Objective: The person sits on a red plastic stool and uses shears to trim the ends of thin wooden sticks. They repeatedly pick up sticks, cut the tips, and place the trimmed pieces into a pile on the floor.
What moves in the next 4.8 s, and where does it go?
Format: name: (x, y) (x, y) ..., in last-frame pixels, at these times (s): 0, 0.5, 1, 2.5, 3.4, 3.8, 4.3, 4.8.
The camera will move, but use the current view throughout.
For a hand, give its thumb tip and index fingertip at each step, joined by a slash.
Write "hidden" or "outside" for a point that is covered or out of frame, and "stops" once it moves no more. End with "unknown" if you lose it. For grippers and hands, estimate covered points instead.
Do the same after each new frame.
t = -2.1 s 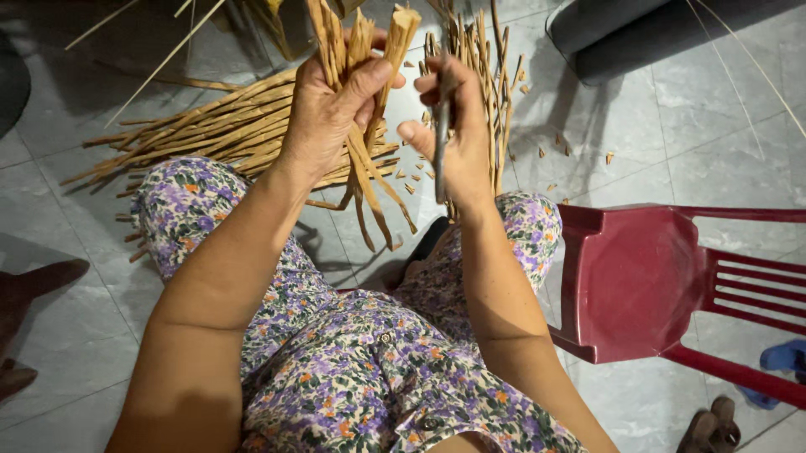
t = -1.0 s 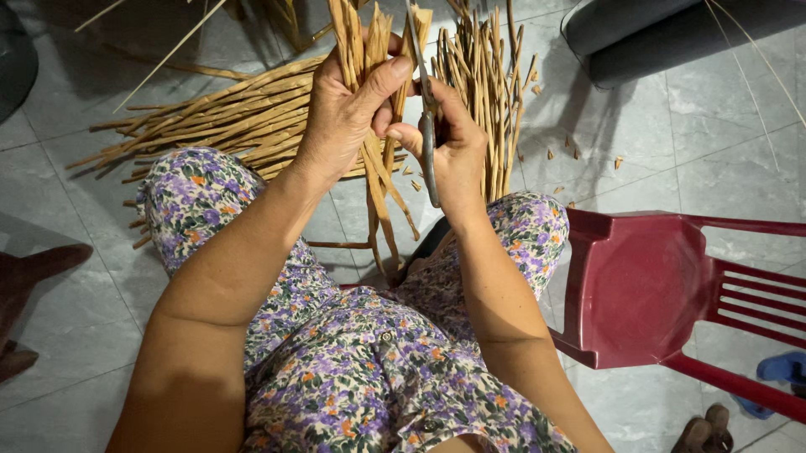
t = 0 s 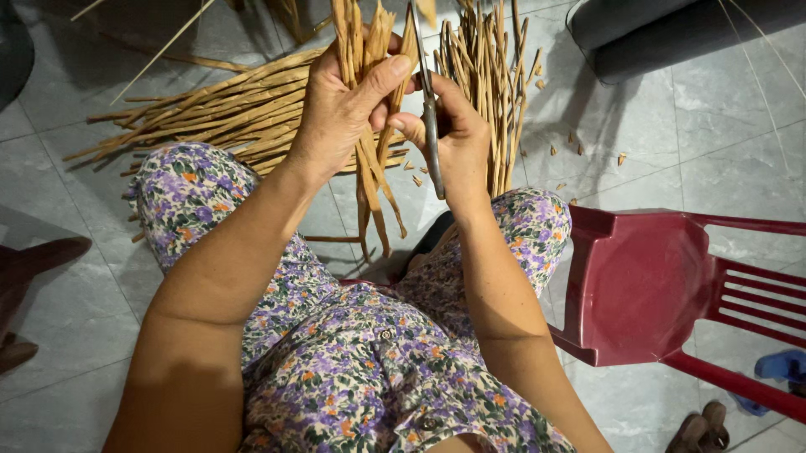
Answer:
metal shears: (428, 101) (427, 101) (483, 152) (501, 176) (558, 125) (548, 115) (517, 103) (479, 112)
bundle of thin tan sticks: (365, 101) (343, 70) (457, 210) (496, 188) hidden hidden hidden hidden
thin tan stick: hidden hidden hidden hidden (317, 133) (381, 98) (430, 141) (424, 110)
left hand: (399, 63)/(400, 54) (368, 47)/(384, 57) (494, 283)/(499, 276) (335, 145)/(333, 137) (333, 128)/(331, 122) (387, 94)/(383, 88) (418, 148)/(422, 141) (427, 96)/(430, 88)
right hand: (390, 120)/(412, 76) (413, 100)/(400, 104) (442, 165)/(449, 131) (489, 170)/(505, 152) (526, 109)/(556, 90) (517, 98)/(547, 76) (476, 86)/(513, 61) (430, 123)/(474, 74)

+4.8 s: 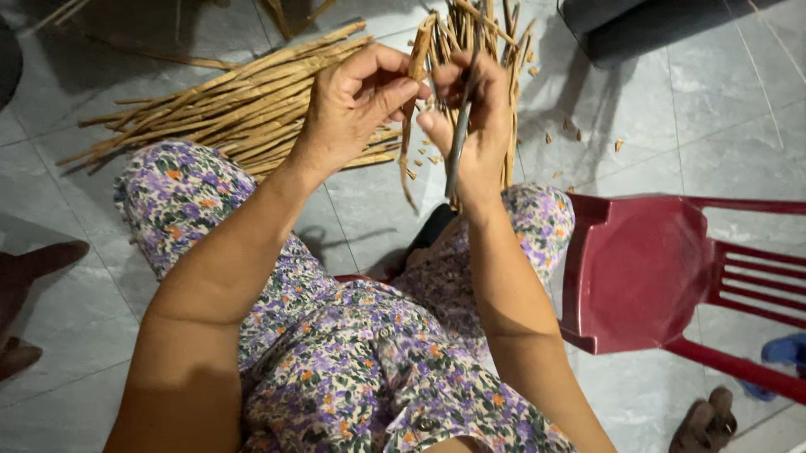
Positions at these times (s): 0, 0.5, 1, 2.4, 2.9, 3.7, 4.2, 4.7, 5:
metal shears: (466, 101) (438, 107) (432, 106) (466, 112) (479, 102) (438, 86) (484, 75) (398, 85) (410, 91)
thin tan stick: (411, 101) (407, 113) (399, 119) (316, 151) (316, 156) (336, 150) (341, 161) (322, 132) (326, 128)
thin tan stick: hidden hidden hidden hidden (344, 107) (389, 104) (403, 131) (361, 125) (358, 131)
left hand: (412, 87)/(415, 78) (411, 94)/(414, 88) (406, 92)/(408, 84) (344, 93)/(340, 76) (347, 104)/(339, 90) (380, 102)/(382, 104) (393, 122)/(399, 118) (356, 93)/(355, 86) (358, 89)/(358, 81)
right hand: (416, 113)/(460, 62) (391, 137)/(434, 79) (392, 133)/(426, 81) (442, 98)/(452, 74) (455, 94)/(470, 63) (404, 126)/(447, 59) (431, 100)/(463, 62) (366, 110)/(398, 64) (375, 99)/(409, 56)

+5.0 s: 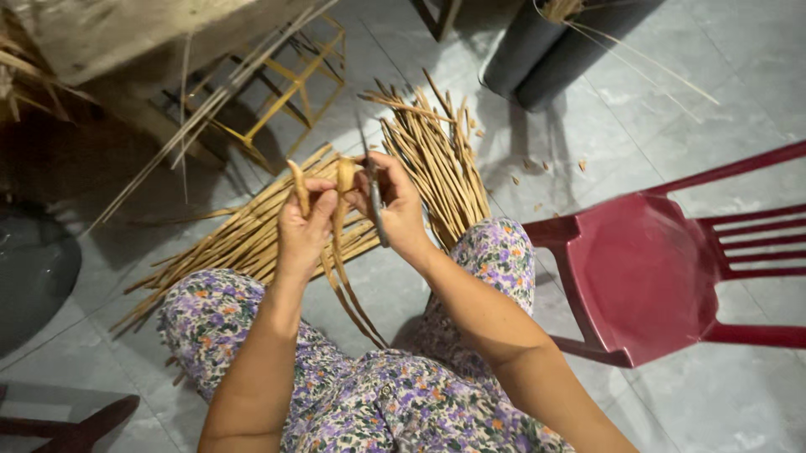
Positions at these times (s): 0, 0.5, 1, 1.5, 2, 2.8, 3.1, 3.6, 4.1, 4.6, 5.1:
metal shears: (371, 182) (378, 171) (366, 196) (356, 185) (342, 196) (401, 164) (406, 160) (409, 164) (406, 170) (408, 171) (402, 179)
thin tan stick: (315, 233) (322, 246) (315, 229) (320, 228) (288, 200) (374, 181) (377, 172) (381, 179) (379, 184) (379, 181) (374, 189)
thin tan stick: (340, 226) (343, 231) (335, 223) (337, 217) (316, 200) (390, 156) (395, 152) (398, 154) (394, 158) (397, 155) (389, 162)
left hand: (332, 194)/(330, 188) (337, 191)/(333, 183) (318, 185)/(330, 178) (322, 184)/(332, 179) (296, 179)/(310, 179) (311, 335)/(176, 328) (267, 332)/(99, 336) (252, 335)/(68, 337) (220, 363)/(22, 376) (223, 362)/outside (292, 203)/(222, 165)
right hand: (345, 198)/(362, 158) (354, 196)/(364, 158) (346, 225)/(349, 176) (339, 215)/(343, 186) (327, 237)/(331, 185) (366, 176)/(377, 153) (372, 171)/(381, 149) (375, 177)/(384, 157) (372, 179)/(382, 160) (373, 178)/(384, 157) (365, 183)/(376, 159)

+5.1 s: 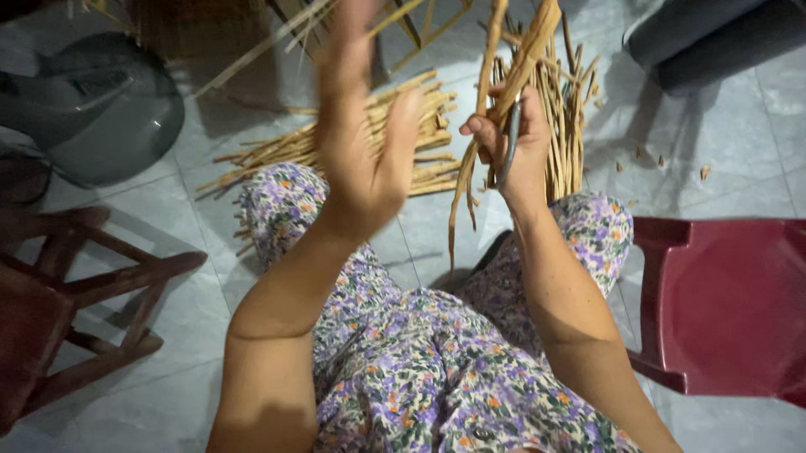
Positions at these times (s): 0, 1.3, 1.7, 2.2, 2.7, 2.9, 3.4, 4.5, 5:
metal shears: (513, 123) (541, 110) (540, 98) (550, 79) (527, 79) (508, 100) (472, 128) (479, 121) (520, 117)
thin tan stick: (479, 126) hidden (365, 133) (405, 77) (399, 104) (391, 112) (400, 125) (410, 138) (371, 123)
thin tan stick: (506, 101) hidden hidden hidden (409, 91) (399, 97) (408, 119) (416, 127) hidden
thin tan stick: hidden hidden hidden (425, 61) (430, 94) (434, 112) (436, 136) (440, 143) hidden
right hand: (472, 116)/(493, 93) (511, 97)/(525, 90) (504, 114)/(514, 105) (516, 92)/(525, 80) (490, 96)/(511, 67) (468, 117)/(499, 72) (436, 161)/(464, 101) (448, 145)/(463, 116) (486, 118)/(495, 99)

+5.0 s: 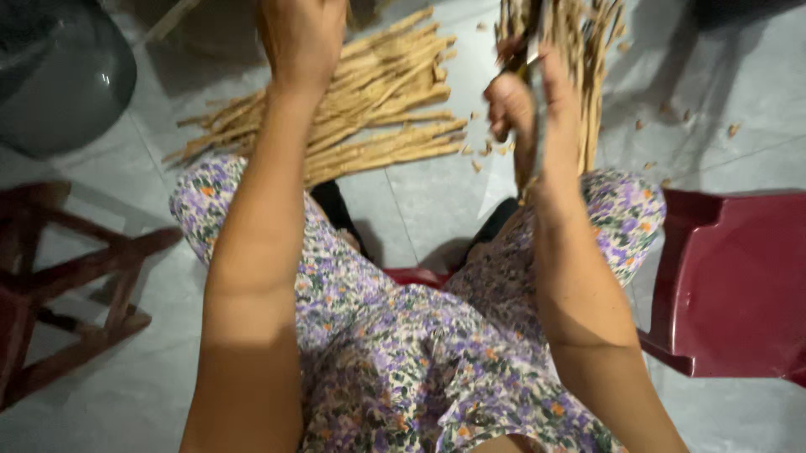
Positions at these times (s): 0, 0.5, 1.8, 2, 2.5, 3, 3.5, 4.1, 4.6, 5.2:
metal shears: (536, 76) (586, 78) (600, 71) (604, 81) (598, 72) (610, 58) (601, 86) (587, 62) (636, 37) (604, 27)
thin tan stick: (358, 78) (334, 65) (341, 106) (336, 106) (334, 107) (336, 93) (335, 96) (341, 100) outside (423, 114)
right hand: (495, 78)/(506, 52) (551, 80)/(552, 59) (561, 65)/(565, 48) (570, 65)/(581, 40) (558, 79)/(570, 52) (569, 70)/(576, 50) (562, 88)/(572, 65) (541, 83)/(554, 63) (578, 48)/(609, 15) (526, 48)/outside

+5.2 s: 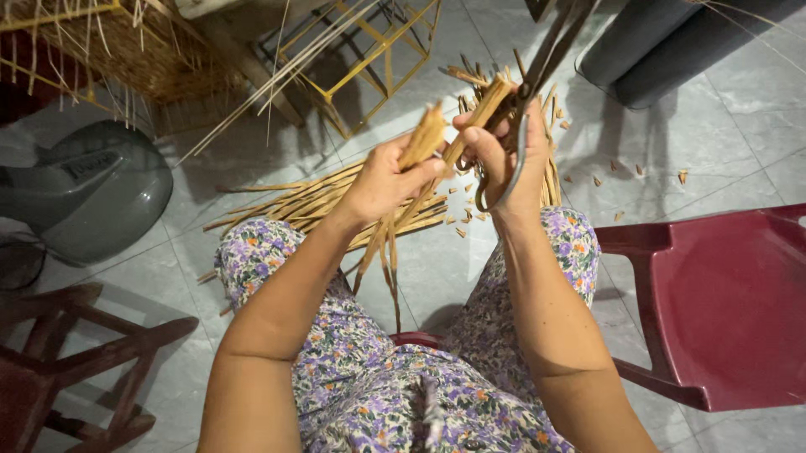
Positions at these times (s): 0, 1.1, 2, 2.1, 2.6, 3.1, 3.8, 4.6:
metal shears: (523, 107) (454, 152) (443, 152) (442, 154) (479, 152) (527, 152) (541, 136) (503, 140)
thin tan stick: (401, 189) (385, 184) (374, 179) (374, 180) (346, 178) (330, 177) (351, 182) (379, 178)
thin tan stick: (405, 182) (390, 178) (380, 173) (380, 175) hidden hidden hidden (384, 173)
thin tan stick: (453, 151) (426, 160) (411, 165) (410, 165) hidden hidden hidden hidden
thin tan stick: hidden hidden hidden hidden hidden hidden (382, 159) (424, 184)
left hand: (442, 161)/(447, 144) (421, 152)/(416, 145) (406, 150)/(406, 143) (404, 151)/(403, 143) unknown
right hand: (468, 129)/(498, 88) (418, 178)/(451, 124) (413, 174)/(427, 145) (412, 174)/(425, 146) (446, 152)/(454, 140) (495, 139)/(495, 135) (511, 134)/(511, 130) (446, 140)/(482, 104)

